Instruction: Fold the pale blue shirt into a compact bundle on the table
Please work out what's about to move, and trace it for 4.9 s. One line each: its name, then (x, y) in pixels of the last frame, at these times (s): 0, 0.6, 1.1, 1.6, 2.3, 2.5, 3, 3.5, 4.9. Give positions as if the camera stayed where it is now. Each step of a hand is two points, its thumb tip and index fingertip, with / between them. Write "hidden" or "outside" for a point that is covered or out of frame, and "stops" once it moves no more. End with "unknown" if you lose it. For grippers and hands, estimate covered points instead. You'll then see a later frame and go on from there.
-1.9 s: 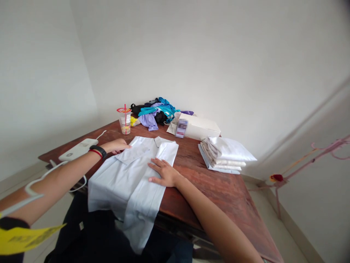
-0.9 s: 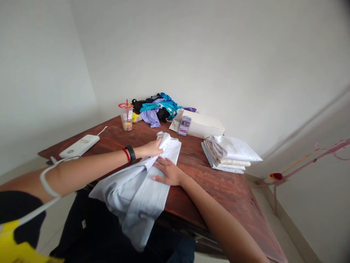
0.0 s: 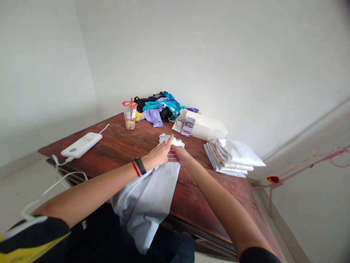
pale blue shirt: (152, 186) (152, 185) (155, 184) (156, 182) (157, 179) (158, 177) (159, 173) (158, 175) (160, 180)
left hand: (169, 157)/(173, 137) (134, 188)/(135, 178) (150, 232)/(166, 221) unknown
right hand: (167, 145)/(166, 148) (168, 149)/(167, 148) (170, 148)/(169, 149) (173, 145)/(173, 145) (168, 147)/(165, 145) (166, 147)/(164, 145) (162, 150)/(162, 150) (163, 153)/(164, 155) unknown

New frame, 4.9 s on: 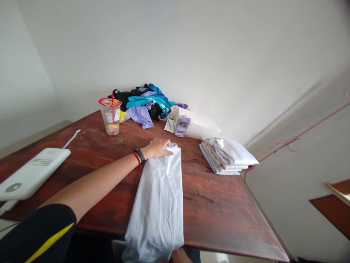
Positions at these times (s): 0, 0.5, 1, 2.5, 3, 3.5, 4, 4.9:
pale blue shirt: (160, 197) (154, 195) (186, 180) (166, 162) (166, 162) (172, 171) stops
left hand: (173, 154)/(169, 147) (163, 147)/(157, 143) (150, 136)/(141, 130) (196, 222)/(194, 190) (196, 220)/(191, 191) (196, 245)/(194, 208) (200, 251)/(200, 205) (193, 209)/(188, 211)

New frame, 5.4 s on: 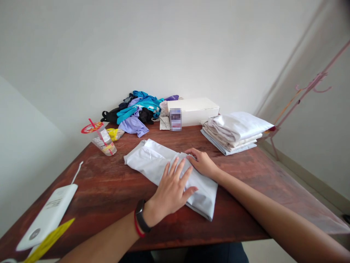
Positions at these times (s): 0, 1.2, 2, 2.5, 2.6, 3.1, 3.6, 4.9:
pale blue shirt: (174, 174) (175, 175) (172, 174) (167, 167) (167, 165) (178, 169) (185, 175) (187, 180)
left hand: (199, 190)/(193, 168) (184, 181)/(183, 164) (200, 209)/(203, 184) (187, 178)/(195, 165) (181, 171)/(191, 158) (157, 161)/(179, 152) (177, 164)/(167, 152) (196, 170)/(193, 152)
right hand: (188, 156)/(185, 154) (186, 172)/(178, 159) (189, 155)/(184, 154) (197, 152)/(190, 149) (196, 163)/(189, 151) (197, 152)/(197, 156) (193, 155)/(198, 161) (191, 165)/(191, 154)

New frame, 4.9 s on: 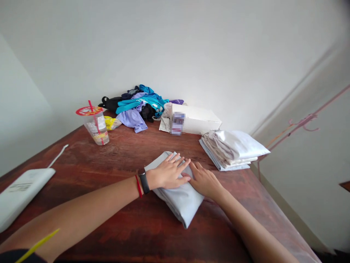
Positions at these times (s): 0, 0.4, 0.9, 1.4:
left hand: (190, 180)/(190, 160) (187, 187)/(189, 166) stops
right hand: (185, 174)/(186, 162) (184, 171)/(185, 153) (169, 190)/(170, 167) (168, 204)/(171, 167)

